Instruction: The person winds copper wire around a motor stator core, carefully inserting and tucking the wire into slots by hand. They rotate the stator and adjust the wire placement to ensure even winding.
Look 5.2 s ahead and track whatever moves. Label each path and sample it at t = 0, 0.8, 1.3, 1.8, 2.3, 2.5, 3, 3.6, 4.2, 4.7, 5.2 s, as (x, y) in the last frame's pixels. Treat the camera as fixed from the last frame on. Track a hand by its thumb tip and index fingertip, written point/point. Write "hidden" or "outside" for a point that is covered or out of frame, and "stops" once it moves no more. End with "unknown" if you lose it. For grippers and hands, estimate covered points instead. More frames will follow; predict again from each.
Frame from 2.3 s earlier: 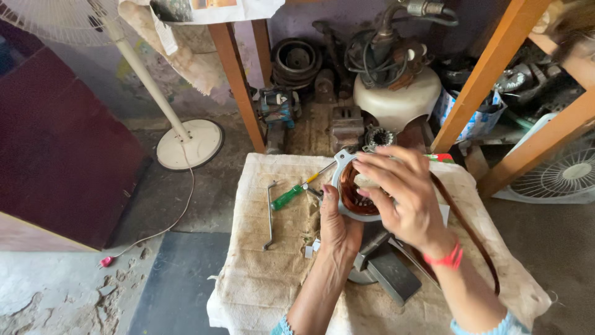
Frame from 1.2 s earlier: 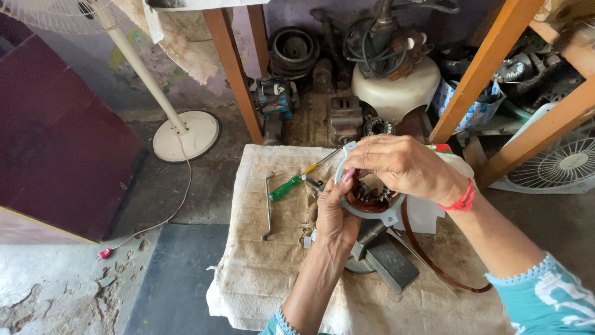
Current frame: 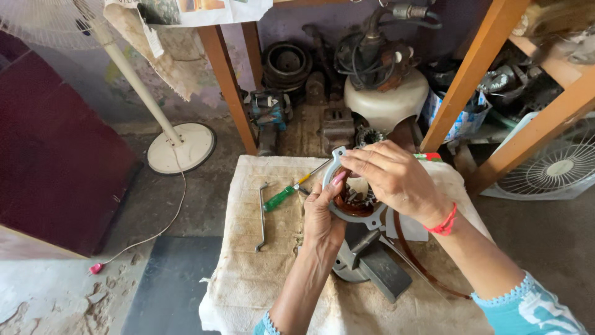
motor stator with copper windings: (357, 189) (356, 186) (347, 177) (343, 177) (356, 181) (355, 167) (365, 177) (351, 179) (348, 173) stops
left hand: (338, 182)/(336, 165) (334, 180)/(336, 169) (326, 177)/(326, 167) (324, 174)/(323, 165) (338, 178)/(337, 159) (297, 165)/(336, 143) (309, 198)/(354, 171) (301, 190)/(334, 152) (302, 185)/(330, 150) (294, 186)/(332, 145) (291, 181)/(332, 151)
right hand: (364, 171)/(344, 156) (361, 176)/(354, 146) (366, 174)/(373, 160) (427, 171)/(425, 157) (394, 165)/(393, 163) (384, 148)/(392, 154) (379, 201)/(385, 206) (348, 213)/(366, 193) (334, 203)/(349, 182) (332, 195)/(329, 190) (334, 234)/(334, 229)

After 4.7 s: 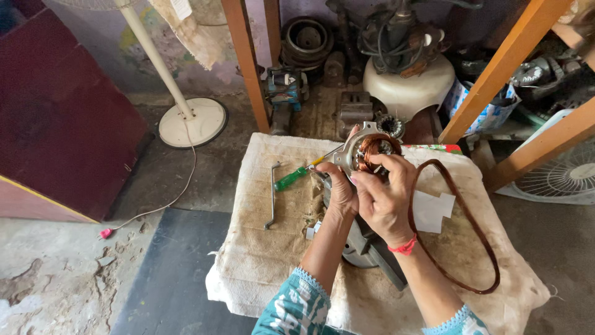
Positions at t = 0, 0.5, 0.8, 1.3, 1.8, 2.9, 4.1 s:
right hand: (357, 178)/(356, 172) (356, 217)/(357, 213) (352, 237)/(351, 232) (368, 194)/(366, 182) (358, 186)/(356, 180) (361, 299)/(371, 289) (364, 227)/(378, 211)

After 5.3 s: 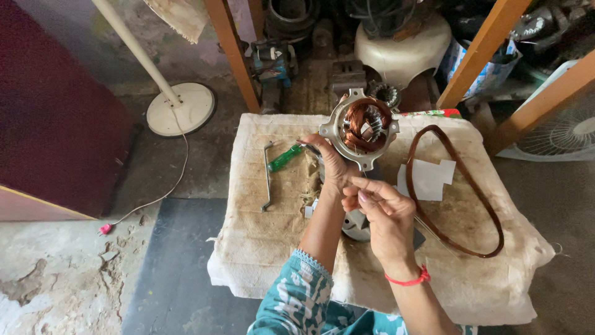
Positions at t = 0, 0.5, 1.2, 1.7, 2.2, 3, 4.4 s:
motor stator with copper windings: (363, 127) (360, 124) (347, 130) (358, 123) (350, 149) (348, 154) (345, 143)
left hand: (305, 136)/(347, 109) (300, 135)/(345, 105) (295, 136)/(339, 116) (305, 118)/(336, 114) (312, 147)/(322, 140) (316, 150)/(318, 143) (378, 185)/(381, 169)
right hand: (361, 193)/(355, 180) (375, 183)/(365, 178) (430, 163)/(399, 163) (395, 119)/(392, 118) (384, 142)/(379, 140) (377, 142)/(372, 141) (398, 180)/(394, 176)

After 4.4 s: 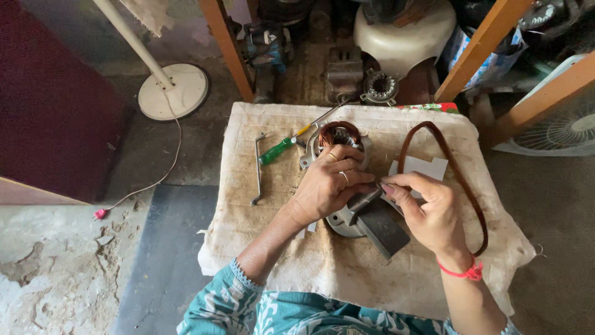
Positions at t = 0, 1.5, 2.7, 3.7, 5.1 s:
left hand: (368, 191)/(373, 176) (358, 185)/(367, 180) (355, 186)/(364, 178) (355, 205)/(362, 199) (322, 104)/(321, 111)
right hand: (389, 187)/(385, 182) (388, 190)/(380, 191) (388, 198)/(395, 203) (381, 144)/(381, 127) (356, 123)/(351, 123)

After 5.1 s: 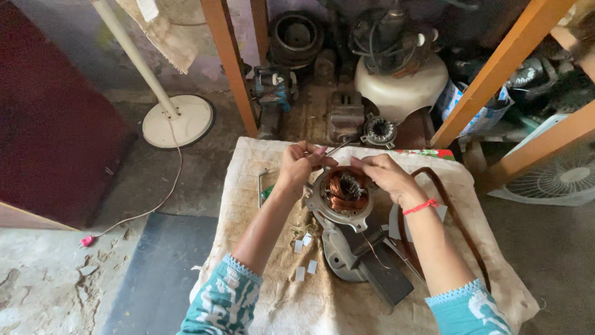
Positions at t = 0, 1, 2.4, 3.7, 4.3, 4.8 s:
left hand: (325, 147)/(323, 153) (323, 135)/(319, 142) (362, 132)/(366, 131) (382, 143)/(378, 142) (380, 133)/(378, 139) (381, 136)/(380, 140)
right hand: (357, 166)/(351, 165) (374, 153)/(372, 160) (374, 139)/(373, 138) (383, 123)/(385, 130) (426, 112)/(441, 98) (399, 144)/(394, 140)

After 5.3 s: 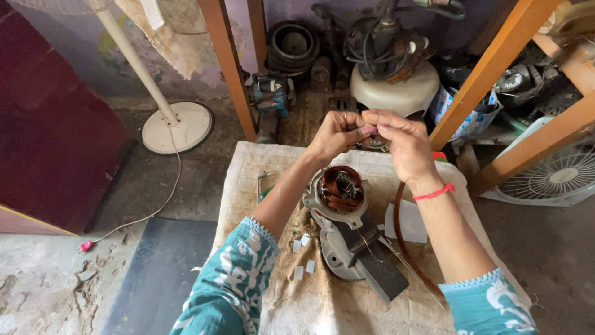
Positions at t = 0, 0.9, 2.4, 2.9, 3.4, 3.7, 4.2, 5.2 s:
left hand: (373, 129)/(373, 133) (370, 130)/(371, 135) (368, 130)/(366, 135) (368, 134)/(365, 139) (348, 125)/(351, 123) (295, 159)/(293, 156) (332, 195)/(327, 187) (323, 181)/(316, 180)
right hand: (382, 130)/(371, 120) (382, 132)/(372, 119) (380, 148)/(383, 153) (388, 150)/(400, 157) (404, 103)/(393, 111) (441, 182)/(435, 176) (392, 179)/(383, 177) (381, 183)/(373, 183)

